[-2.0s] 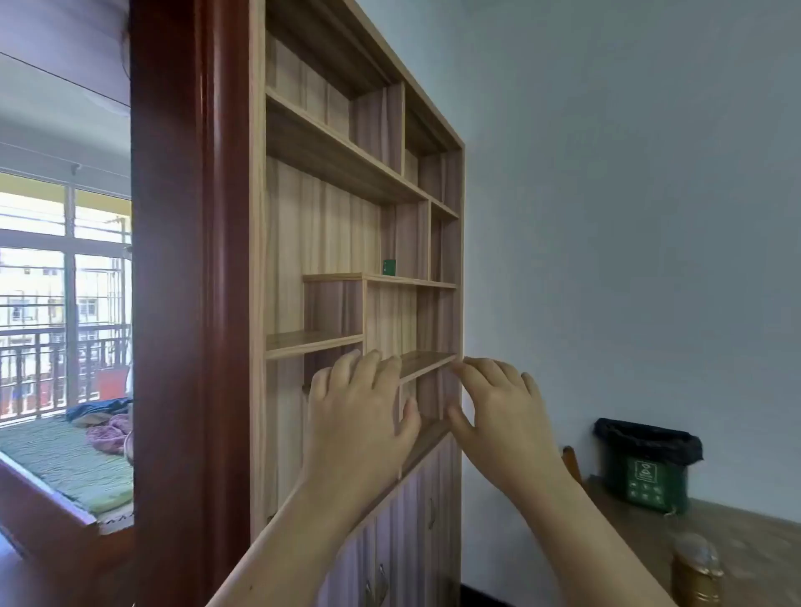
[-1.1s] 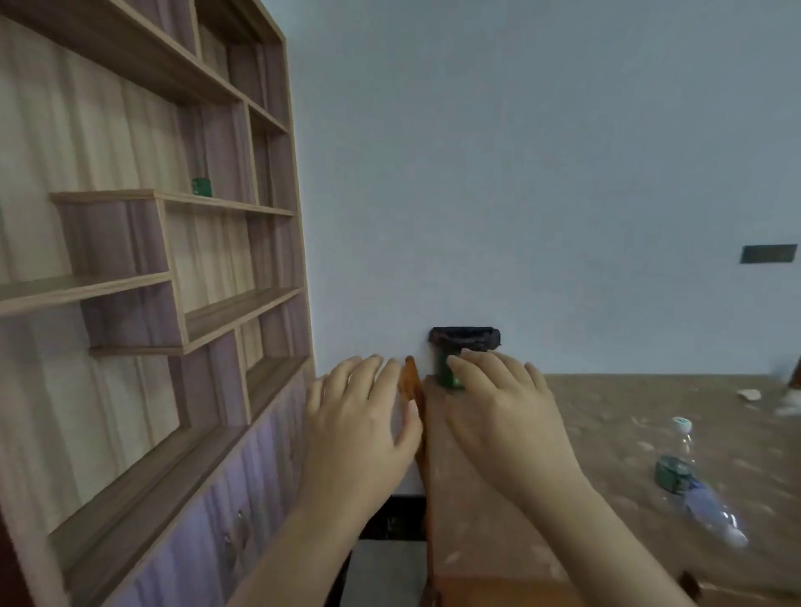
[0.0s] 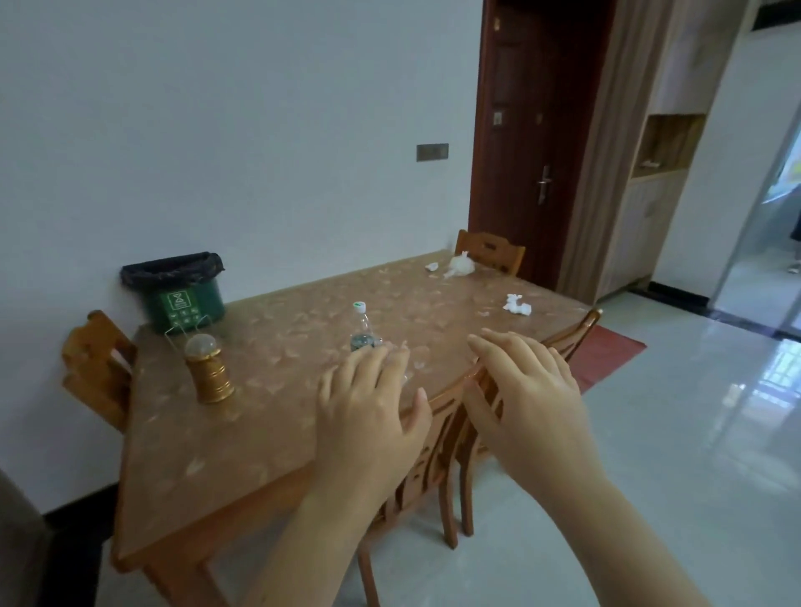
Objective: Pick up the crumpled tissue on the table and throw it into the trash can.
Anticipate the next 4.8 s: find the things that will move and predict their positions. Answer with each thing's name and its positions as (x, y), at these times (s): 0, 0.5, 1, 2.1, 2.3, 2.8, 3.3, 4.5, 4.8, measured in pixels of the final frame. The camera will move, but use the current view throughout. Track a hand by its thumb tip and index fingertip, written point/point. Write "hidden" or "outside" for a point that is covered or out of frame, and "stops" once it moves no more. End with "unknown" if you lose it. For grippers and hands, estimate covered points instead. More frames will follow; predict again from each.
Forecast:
larger crumpled white tissue: (518, 308) (518, 308) (518, 308) (518, 308) (518, 308) (518, 308) (518, 306) (542, 277) (575, 286)
smaller crumpled white tissue: (513, 298) (513, 298) (513, 298) (513, 298) (513, 298) (513, 298) (511, 301) (536, 270) (556, 278)
left hand: (418, 388)/(405, 355) (555, 348)/(536, 327) (564, 292)/(553, 283) (556, 278)/(545, 277) (541, 279)/(530, 278) (528, 295)/(516, 294) (523, 303)/(513, 307) (536, 277)/(538, 271) (567, 286)/(574, 276)
right hand: (472, 377)/(473, 342) (595, 360)/(601, 330) (596, 294)/(597, 278) (571, 270)/(565, 268) (555, 271)/(549, 269) (526, 290)/(518, 290) (514, 302)/(509, 300) (539, 275)/(536, 269) (557, 281)/(554, 277)

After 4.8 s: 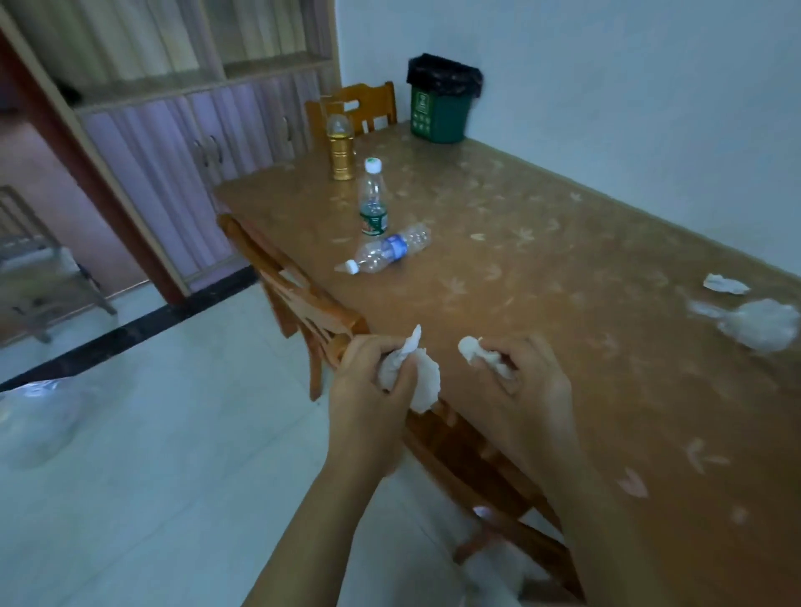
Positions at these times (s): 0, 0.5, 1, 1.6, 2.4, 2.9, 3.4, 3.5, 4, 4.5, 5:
larger crumpled white tissue: (414, 373) (90, 404) (34, 227) (34, 140) (139, 54) (209, 35) (273, 33) (290, 34) (358, 35) (408, 31) (425, 53)
smaller crumpled white tissue: (482, 354) (156, 353) (93, 195) (69, 118) (161, 46) (232, 37) (285, 28) (302, 30) (369, 36) (415, 40) (433, 60)
left hand: (414, 357)/(416, 349) (84, 389)/(67, 384) (34, 212)/(23, 202) (37, 137)/(22, 124) (139, 47)/(137, 45) (210, 28)/(212, 30) (279, 32)/(274, 25) (295, 34)/(291, 24) (363, 33)/(360, 29) (413, 32)/(411, 23) (430, 49)/(436, 47)
right hand: (474, 361)/(482, 349) (140, 356)/(166, 345) (83, 194)/(101, 193) (65, 117)/(73, 119) (159, 45)/(163, 43) (230, 38)/(232, 34) (282, 29)/(286, 26) (299, 31)/(302, 29) (367, 36)/(370, 35) (414, 39)/(415, 40) (435, 58)/(439, 56)

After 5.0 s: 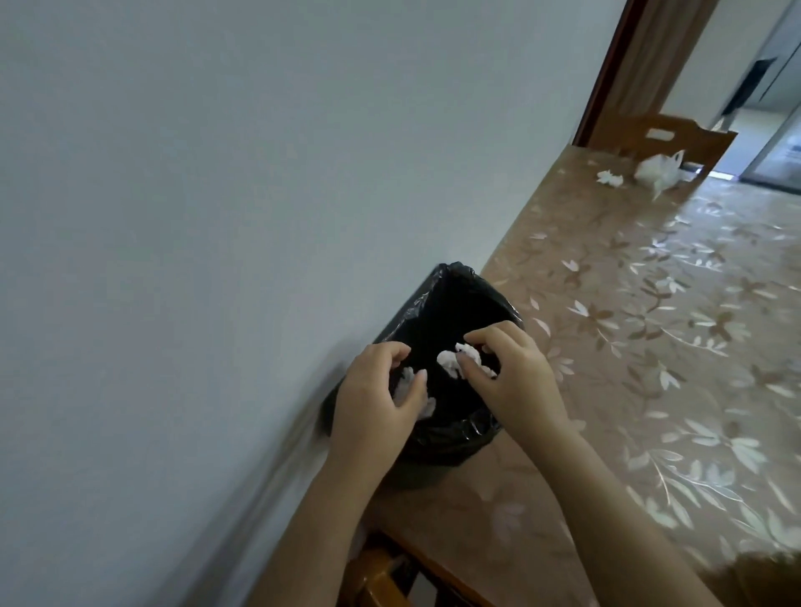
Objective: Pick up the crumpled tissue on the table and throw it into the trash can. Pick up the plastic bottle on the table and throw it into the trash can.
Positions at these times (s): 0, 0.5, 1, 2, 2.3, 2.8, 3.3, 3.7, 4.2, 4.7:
left hand: (424, 370)/(412, 350) (455, 408)/(447, 382) (699, 540)/(693, 490) unknown
right hand: (459, 354)/(467, 340) (494, 403)/(503, 381) (741, 569)/(757, 527) unknown

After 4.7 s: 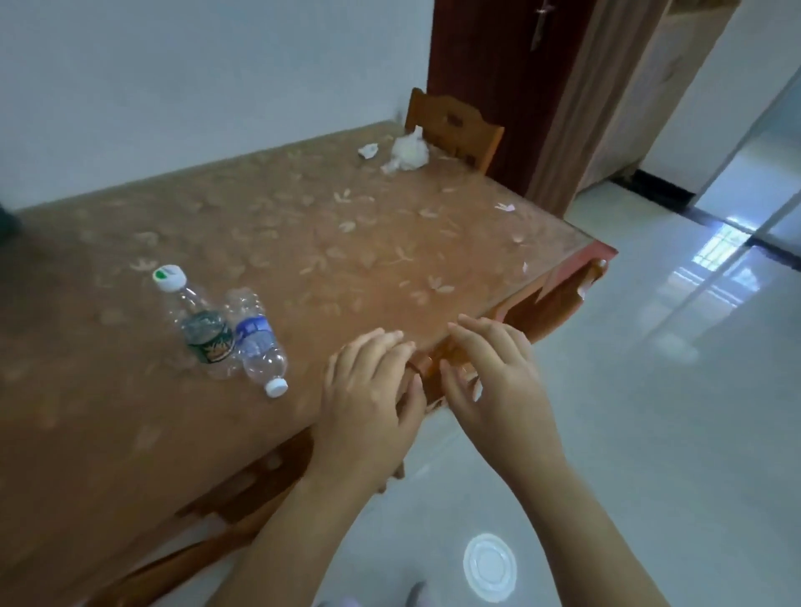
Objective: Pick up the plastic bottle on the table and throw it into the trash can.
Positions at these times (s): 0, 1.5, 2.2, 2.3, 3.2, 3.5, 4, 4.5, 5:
green-label plastic bottle: (200, 328) (199, 318) (191, 332) (191, 334) outside outside hidden outside outside
blue-label plastic bottle: (257, 340) (258, 340) (254, 336) (254, 329) outside outside hidden outside outside
left hand: (411, 373)/(408, 349) (190, 285)/(171, 260) (172, 293)/(143, 265) (171, 294)/(141, 266) outside unknown
right hand: (449, 358)/(451, 330) (247, 356)/(260, 327) (243, 357)/(255, 320) (244, 351)/(254, 314) outside outside unknown

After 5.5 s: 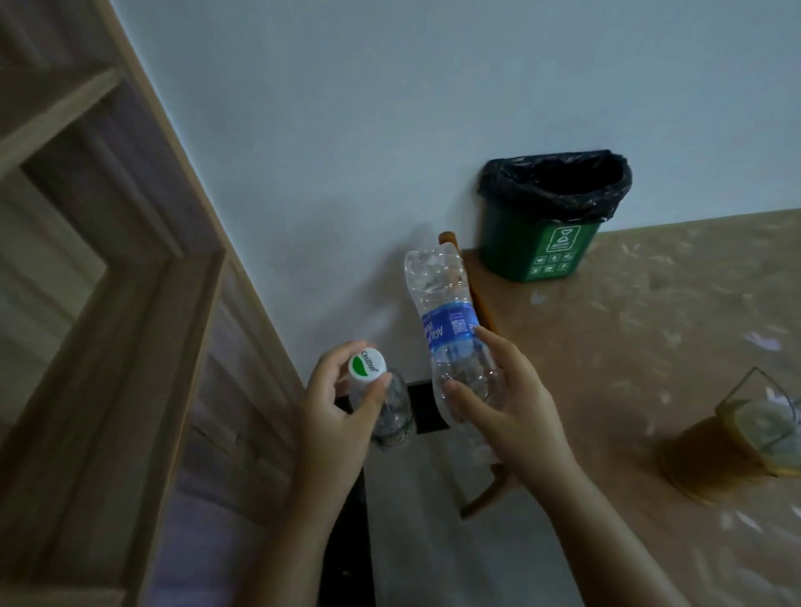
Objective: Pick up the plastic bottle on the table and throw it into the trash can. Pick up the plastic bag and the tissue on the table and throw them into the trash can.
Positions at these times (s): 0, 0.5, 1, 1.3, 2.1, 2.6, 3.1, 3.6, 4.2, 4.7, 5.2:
green-label plastic bottle: (383, 403) (408, 237) (454, 168) (466, 152) (481, 120) (499, 91) (537, 100) (573, 168) (545, 206) stops
blue-label plastic bottle: (451, 330) (476, 207) (518, 157) (555, 157) (546, 198) (546, 198) (546, 198) hidden hidden hidden hidden
left hand: (392, 375)/(378, 343) (416, 199)/(409, 169) (455, 122)/(455, 103) (467, 107)/(471, 89) (485, 68)/(488, 53) (505, 29)/(507, 16) (548, 42)/(548, 20) (588, 126)/(589, 113) (540, 183)/(547, 175) (521, 175)/(526, 177) (515, 228)/(530, 231)
right hand: (447, 385)/(472, 323) (465, 223)/(490, 185) (493, 162)/(525, 129) (523, 151)/(559, 132) (561, 151)/(591, 149) (560, 199)/(586, 188) (560, 201)/(582, 197) (560, 198)/(583, 194) (561, 189)/(582, 196) (542, 192)/(559, 200) (521, 248)/(543, 255)

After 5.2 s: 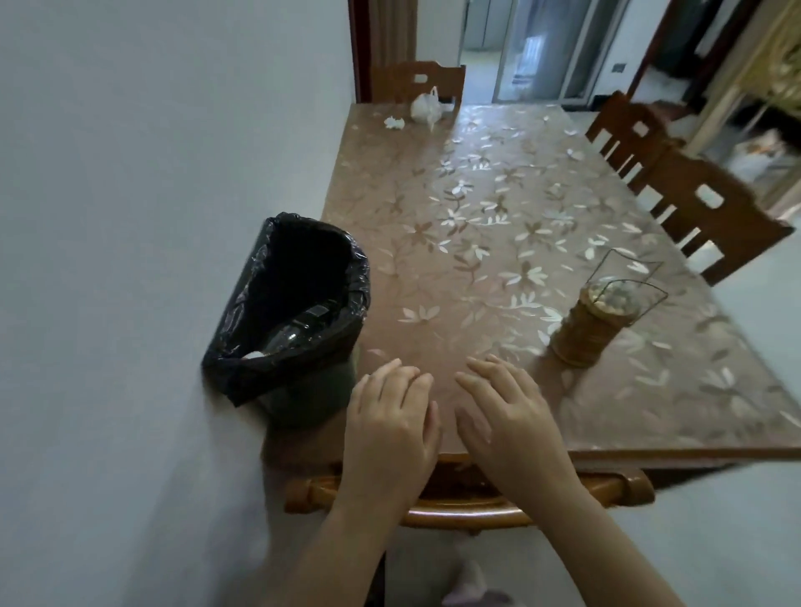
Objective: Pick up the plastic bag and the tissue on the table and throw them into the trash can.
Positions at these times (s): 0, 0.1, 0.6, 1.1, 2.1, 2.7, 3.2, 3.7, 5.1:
left hand: (432, 401)/(426, 378) (471, 410)/(466, 385) (791, 445)/(770, 414) outside outside outside outside outside/(788, 78) (589, 23)/(579, 25)
right hand: (459, 405)/(457, 378) (505, 410)/(500, 380) outside outside outside outside outside outside (594, 21)/(585, 23)

